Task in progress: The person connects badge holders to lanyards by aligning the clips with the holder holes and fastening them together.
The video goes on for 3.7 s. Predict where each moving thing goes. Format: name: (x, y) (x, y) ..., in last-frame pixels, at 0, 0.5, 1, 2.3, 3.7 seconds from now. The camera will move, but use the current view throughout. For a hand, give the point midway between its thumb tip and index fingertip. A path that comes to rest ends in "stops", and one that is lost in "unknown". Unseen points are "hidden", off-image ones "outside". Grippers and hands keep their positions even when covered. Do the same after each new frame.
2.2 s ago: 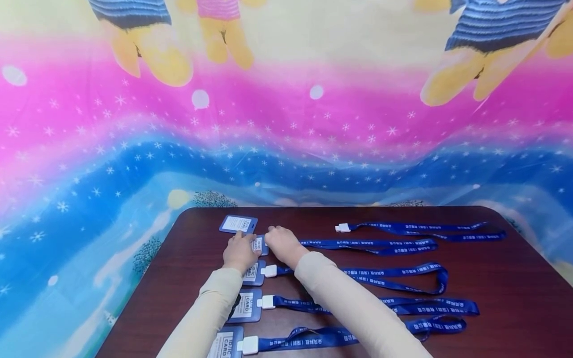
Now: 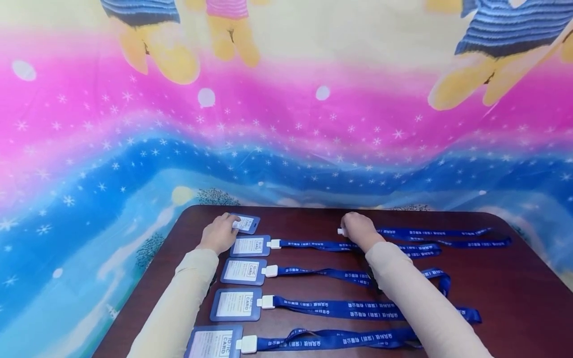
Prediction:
blue badge holder with white card: (244, 224) (249, 224) (253, 223) (262, 224) (261, 223)
blue lanyard with white clip: (424, 236) (424, 234) (425, 234) (393, 231) (352, 224)
left hand: (241, 226) (253, 217) (256, 221) (267, 222) (267, 223)
right hand: (349, 233) (350, 234) (349, 233) (316, 229) (277, 225)

